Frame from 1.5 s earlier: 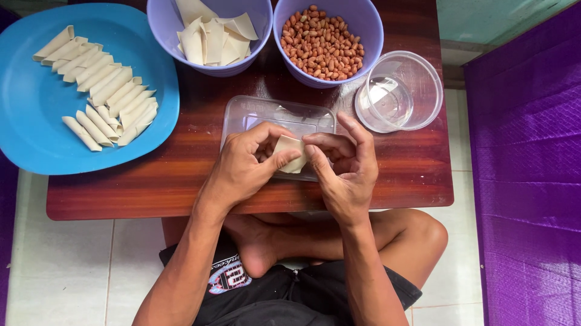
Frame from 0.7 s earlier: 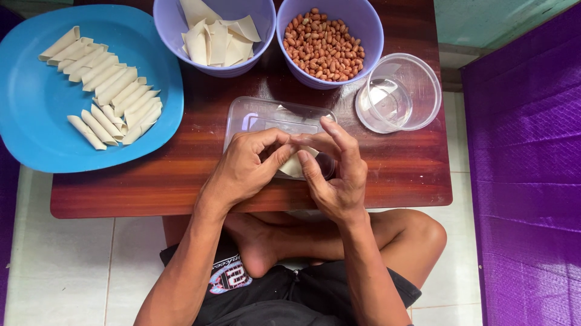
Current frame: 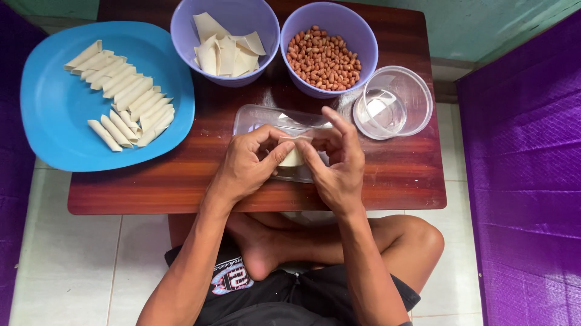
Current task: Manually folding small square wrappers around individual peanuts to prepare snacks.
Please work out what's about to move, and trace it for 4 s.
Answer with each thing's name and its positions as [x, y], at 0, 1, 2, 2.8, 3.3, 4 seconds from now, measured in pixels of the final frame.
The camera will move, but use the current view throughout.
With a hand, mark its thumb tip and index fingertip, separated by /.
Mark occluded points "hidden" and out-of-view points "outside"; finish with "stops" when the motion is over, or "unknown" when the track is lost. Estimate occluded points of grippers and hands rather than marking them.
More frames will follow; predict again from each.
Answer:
left hand: [292, 145]/[293, 145] [296, 135]/[298, 136] [283, 129]/[287, 126] [298, 145]/[303, 136] [297, 145]/[298, 131] [296, 147]/[287, 113]

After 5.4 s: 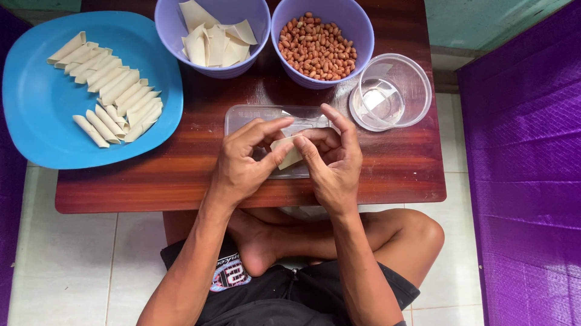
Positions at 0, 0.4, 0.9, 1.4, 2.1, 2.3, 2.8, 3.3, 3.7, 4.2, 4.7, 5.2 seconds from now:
small square dough wrapper: [288, 152] [292, 150] [293, 151] [285, 148] [273, 140] [280, 140] [276, 135] [277, 135] [280, 138] [279, 140] [278, 138] [288, 130]
left hand: [295, 145]/[293, 119] [294, 142]/[294, 133] [295, 143]/[295, 136] [284, 138]/[278, 123] [266, 130]/[266, 130] [273, 135]/[269, 132] [273, 132]/[272, 130] [273, 133]/[275, 131] [276, 137]/[278, 132] [273, 138]/[277, 133] [285, 145]/[277, 141] [274, 131]/[280, 125]
right hand: [299, 139]/[326, 104] [307, 136]/[335, 103] [305, 138]/[328, 109] [296, 142]/[319, 108] [281, 148]/[305, 106] [290, 146]/[311, 109] [287, 143]/[305, 107] [288, 143]/[310, 107] [281, 145]/[303, 108] [292, 141]/[319, 106] [297, 141]/[318, 111] [299, 137]/[323, 108]

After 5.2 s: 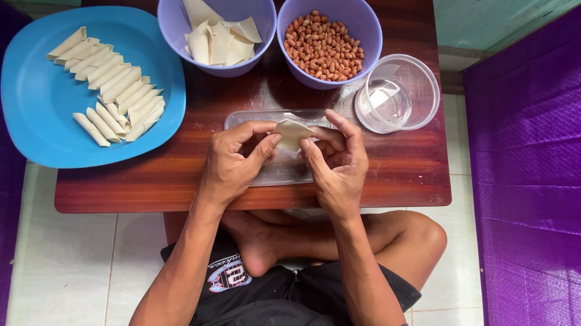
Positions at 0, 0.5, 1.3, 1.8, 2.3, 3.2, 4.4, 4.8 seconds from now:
small square dough wrapper: [293, 134] [288, 135] [279, 143] [279, 141] [278, 141] [283, 141] [278, 138] [279, 138]
left hand: [280, 136]/[285, 130] [275, 131]/[281, 121] [266, 149]/[269, 132] [266, 149]/[268, 135] [264, 150]/[273, 128] [266, 142]/[283, 118] [274, 151]/[270, 129] [272, 148]/[275, 128]
right hand: [304, 141]/[330, 113] [306, 138]/[327, 108] [298, 133]/[295, 88] [299, 138]/[295, 103] [295, 144]/[292, 108] [281, 164]/[301, 113] [312, 156]/[313, 115] [308, 157]/[308, 117]

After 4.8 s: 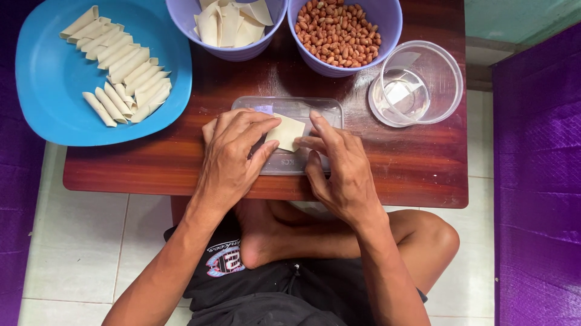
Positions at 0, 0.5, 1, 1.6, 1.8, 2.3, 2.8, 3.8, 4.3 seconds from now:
reddish-brown peanut: hidden hidden hidden hidden hidden hidden [321, 23] [291, 143] hidden
left hand: [277, 143]/[281, 122] [278, 99]/[283, 75] outside outside outside outside outside [291, 151]/[288, 139] [290, 144]/[285, 140]
right hand: [314, 154]/[315, 112] [322, 127]/[332, 97] [347, 3]/[345, 13] [317, 40]/outside [319, 49]/[313, 4] [322, 50]/outside [327, 32]/outside [304, 146]/[303, 105] [306, 147]/[302, 108]

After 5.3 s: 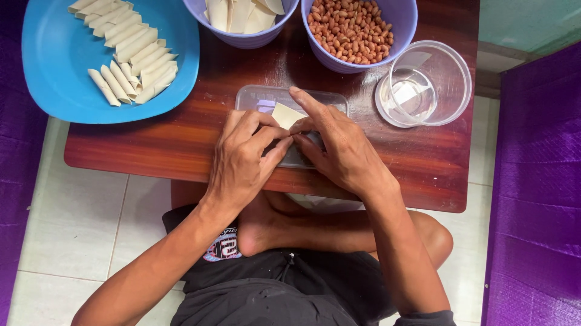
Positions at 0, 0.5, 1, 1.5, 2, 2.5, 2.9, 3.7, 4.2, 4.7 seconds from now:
left hand: [289, 136]/[284, 134] [289, 133]/[284, 136] [284, 143]/[283, 145] [289, 139]/[283, 137] [285, 139]/[279, 142] [285, 144]/[276, 142] [283, 139]/[275, 137] [279, 136]/[272, 137] [278, 138]/[274, 137] [278, 131]/[273, 130]
right hand: [299, 138]/[296, 92] [303, 145]/[310, 110] [300, 142]/[304, 99] [296, 139]/[294, 92] [294, 140]/[291, 89] [305, 128]/[290, 88] [308, 131]/[294, 91] [289, 137]/[278, 100] [290, 133]/[283, 91] [287, 134]/[280, 92]

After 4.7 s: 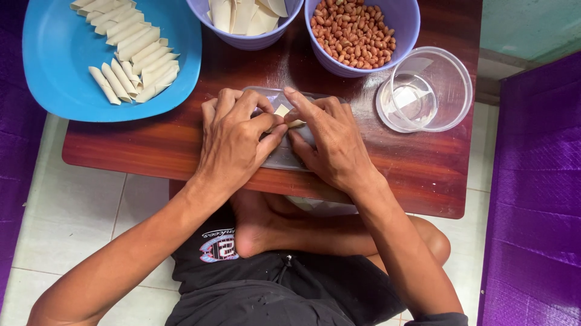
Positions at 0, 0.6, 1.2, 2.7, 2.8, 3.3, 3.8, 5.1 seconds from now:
small square dough wrapper: [286, 117] [288, 117] [284, 110] [304, 121] [316, 122] [383, 100] [379, 101] [375, 126]
left hand: [284, 127]/[278, 127] [280, 128]/[278, 126] [277, 120]/[276, 117] [306, 115]/[312, 127] [318, 116]/[320, 131] [393, 96]/[384, 115] [387, 94]/[379, 114] [377, 122]/[374, 145]
right hand: [293, 131]/[288, 88] [291, 128]/[285, 85] [288, 116]/[283, 77] [340, 140]/[383, 111] [359, 142]/[405, 114] [388, 130]/[423, 107] [386, 130]/[419, 108] [399, 143]/[389, 130]

